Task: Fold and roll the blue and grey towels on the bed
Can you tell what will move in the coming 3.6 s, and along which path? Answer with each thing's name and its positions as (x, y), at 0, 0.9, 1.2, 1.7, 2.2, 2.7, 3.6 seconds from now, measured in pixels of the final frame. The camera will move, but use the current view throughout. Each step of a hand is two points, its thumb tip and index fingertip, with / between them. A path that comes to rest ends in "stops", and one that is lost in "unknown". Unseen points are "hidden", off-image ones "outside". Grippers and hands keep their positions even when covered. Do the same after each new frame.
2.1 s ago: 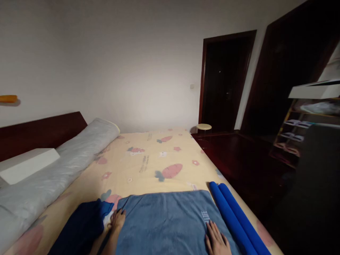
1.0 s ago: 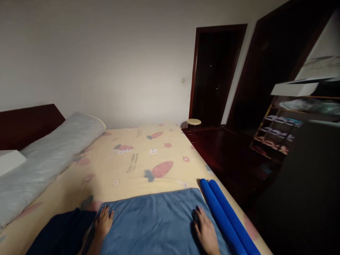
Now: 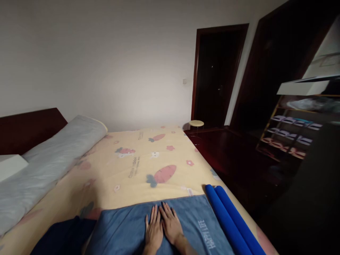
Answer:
grey-blue towel with white lettering: (158, 229) (159, 230) (158, 229) (161, 227) (161, 227) (160, 221) (159, 224)
left hand: (159, 220)/(159, 207) (140, 215)/(140, 203) (157, 220)/(154, 207) stops
right hand: (164, 218)/(162, 205) (182, 209)/(183, 198) (173, 214)/(173, 203) stops

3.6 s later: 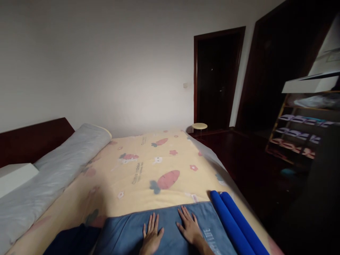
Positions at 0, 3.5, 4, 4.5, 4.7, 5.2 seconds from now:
grey-blue towel with white lettering: (164, 233) outside outside outside stops
left hand: (161, 228)/(157, 214) outside outside/(173, 254) outside outside outside/(144, 253)
right hand: (177, 220)/(178, 208) outside outside outside outside outside

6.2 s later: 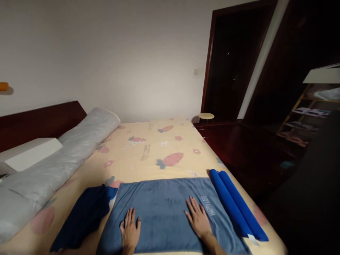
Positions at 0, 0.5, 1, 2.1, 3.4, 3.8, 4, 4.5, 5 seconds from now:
grey-blue towel with white lettering: (169, 213) (169, 213) (167, 211) (168, 213) (167, 208) (167, 206) (168, 208) stops
right hand: (185, 213)/(186, 201) (197, 207)/(201, 197) (165, 219)/(166, 205) (170, 211)/(168, 200) (195, 191)/(197, 184) (187, 187)/(192, 182) (169, 195)/(173, 187) (163, 215)/(161, 201) (173, 207)/(173, 197)

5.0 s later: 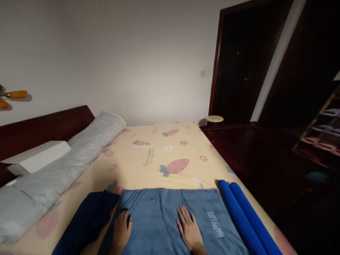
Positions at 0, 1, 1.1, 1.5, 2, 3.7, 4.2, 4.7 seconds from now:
grey-blue towel with white lettering: (172, 222) (171, 218) (171, 218) (169, 213) (170, 210) (171, 223) (170, 228) (171, 227)
left hand: (130, 218)/(130, 211) (159, 204)/(158, 194) (167, 208)/(166, 196) (168, 204)/(168, 193) (169, 200)/(167, 190) (121, 236)/(118, 223) (156, 233)/(157, 217) (146, 236)/(146, 223)
right hand: (177, 221)/(176, 209) (179, 222)/(176, 209) (179, 222)/(176, 209) (178, 210)/(177, 201) (178, 200)/(179, 190) unknown

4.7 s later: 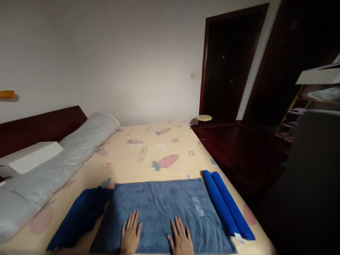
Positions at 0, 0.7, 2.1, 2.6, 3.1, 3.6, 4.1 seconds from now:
grey-blue towel with white lettering: (161, 214) (160, 206) (161, 205) (161, 206) (161, 210) (160, 212) (158, 216)
left hand: (139, 224)/(139, 212) (153, 201)/(153, 192) (156, 200)/(155, 191) (159, 207)/(161, 196) (137, 210)/(138, 200) (156, 222)/(161, 210) (157, 232)/(160, 218)
right hand: (168, 235)/(170, 220) (174, 216)/(176, 205) (171, 206)/(174, 196) (170, 208)/(172, 197) (164, 231)/(163, 215) (168, 229)/(169, 216) (202, 232)/(206, 218)

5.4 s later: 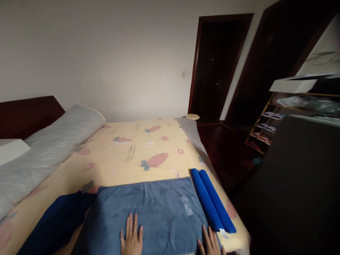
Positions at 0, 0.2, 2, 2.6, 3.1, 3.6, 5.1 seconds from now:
grey-blue towel with white lettering: (147, 216) (148, 218) (148, 213) (148, 214) (148, 214) (149, 214) (148, 206)
left hand: (139, 228)/(135, 214) (103, 235)/(90, 232) unknown
right hand: (199, 241)/(200, 226) (194, 237)/(198, 224) (182, 221)/(184, 208) unknown

